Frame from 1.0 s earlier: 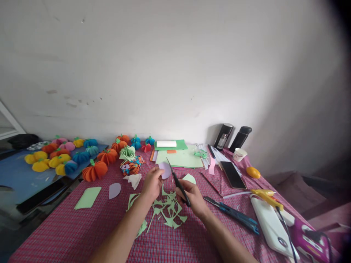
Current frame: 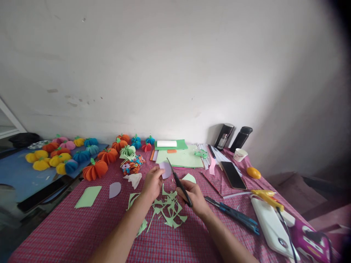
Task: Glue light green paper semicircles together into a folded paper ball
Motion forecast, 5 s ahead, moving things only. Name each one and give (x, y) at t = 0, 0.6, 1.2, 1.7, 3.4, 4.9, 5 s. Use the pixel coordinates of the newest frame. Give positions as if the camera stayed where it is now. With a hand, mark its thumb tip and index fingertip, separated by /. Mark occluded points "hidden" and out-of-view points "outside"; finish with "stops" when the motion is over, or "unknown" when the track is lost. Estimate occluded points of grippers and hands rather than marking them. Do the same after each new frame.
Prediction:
right hand: (176, 188)/(175, 189) (176, 187)/(177, 190) (177, 188)/(176, 189) (178, 188)/(176, 187) (181, 190)/(181, 191) stops

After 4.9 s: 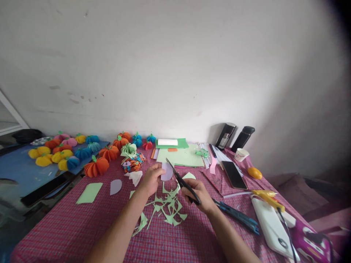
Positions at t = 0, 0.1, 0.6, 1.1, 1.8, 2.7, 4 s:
lavender paper semicircle template: (167, 171) (167, 171) (168, 172) (167, 173) (168, 175) (169, 176) (169, 179)
left hand: (166, 170)/(164, 172) (166, 171)/(164, 172) (166, 172)/(164, 174) (166, 174)/(164, 174) (167, 175)/(166, 175) (167, 176)/(164, 176) (167, 178)/(165, 178)

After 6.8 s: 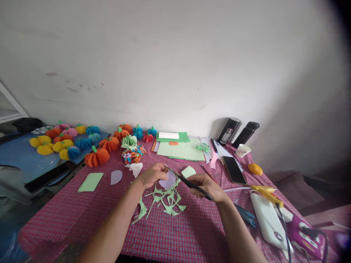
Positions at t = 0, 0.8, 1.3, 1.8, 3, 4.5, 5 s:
black scissors: (189, 184) (174, 184) (167, 194) (173, 204) stops
lavender paper semicircle template: (169, 180) (166, 157) (170, 157) (186, 176) (168, 162) (166, 171) (166, 171)
left hand: (167, 179)/(168, 179) (164, 158)/(162, 159) (166, 158)/(163, 159) (179, 172)/(177, 176) (164, 159)/(163, 160) (174, 175)/(177, 168) (182, 187)/(185, 188)
right hand: (189, 191)/(184, 186) (180, 192)/(179, 187) (173, 202)/(174, 198) (188, 175)/(185, 172) (198, 172)/(196, 170) (193, 175)/(191, 168) (192, 176)/(190, 171)

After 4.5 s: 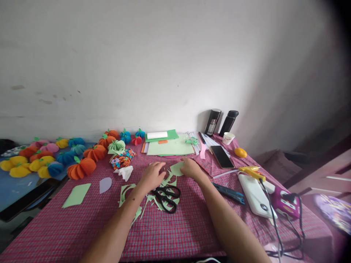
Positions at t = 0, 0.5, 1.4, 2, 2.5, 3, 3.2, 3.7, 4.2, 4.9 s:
stack of light green paper semicircles: (177, 169) (176, 170) (177, 169) (178, 171) (177, 171) (173, 164) (173, 165) (174, 163) (168, 172) (169, 169)
left hand: (165, 171)/(167, 164) (173, 181)/(177, 182) (169, 173)/(173, 171) (167, 169)/(169, 166) (167, 170)/(169, 167) (164, 174)/(166, 157) (165, 176)/(167, 159) (166, 175)/(168, 159) (173, 181)/(171, 159) (172, 178)/(175, 169)
right hand: (184, 168)/(181, 162) (183, 169)/(181, 165) (183, 168)/(182, 166) (184, 171)/(181, 166) (184, 170)/(182, 168) (179, 165)/(178, 165) (178, 167)/(176, 165) (179, 167)/(176, 165) (174, 171)/(166, 169) (172, 171)/(165, 164)

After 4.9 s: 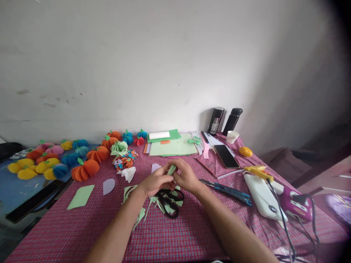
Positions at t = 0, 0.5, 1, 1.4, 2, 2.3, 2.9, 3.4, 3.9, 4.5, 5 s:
left hand: (176, 179)/(178, 170) (178, 173)/(176, 163) (178, 173)/(173, 168) (178, 173)/(174, 168) (179, 175)/(176, 168) (179, 175)/(176, 167) (178, 175)/(176, 166) (178, 174)/(176, 168) (181, 176)/(177, 168) (179, 177)/(175, 168) (179, 177)/(174, 169)

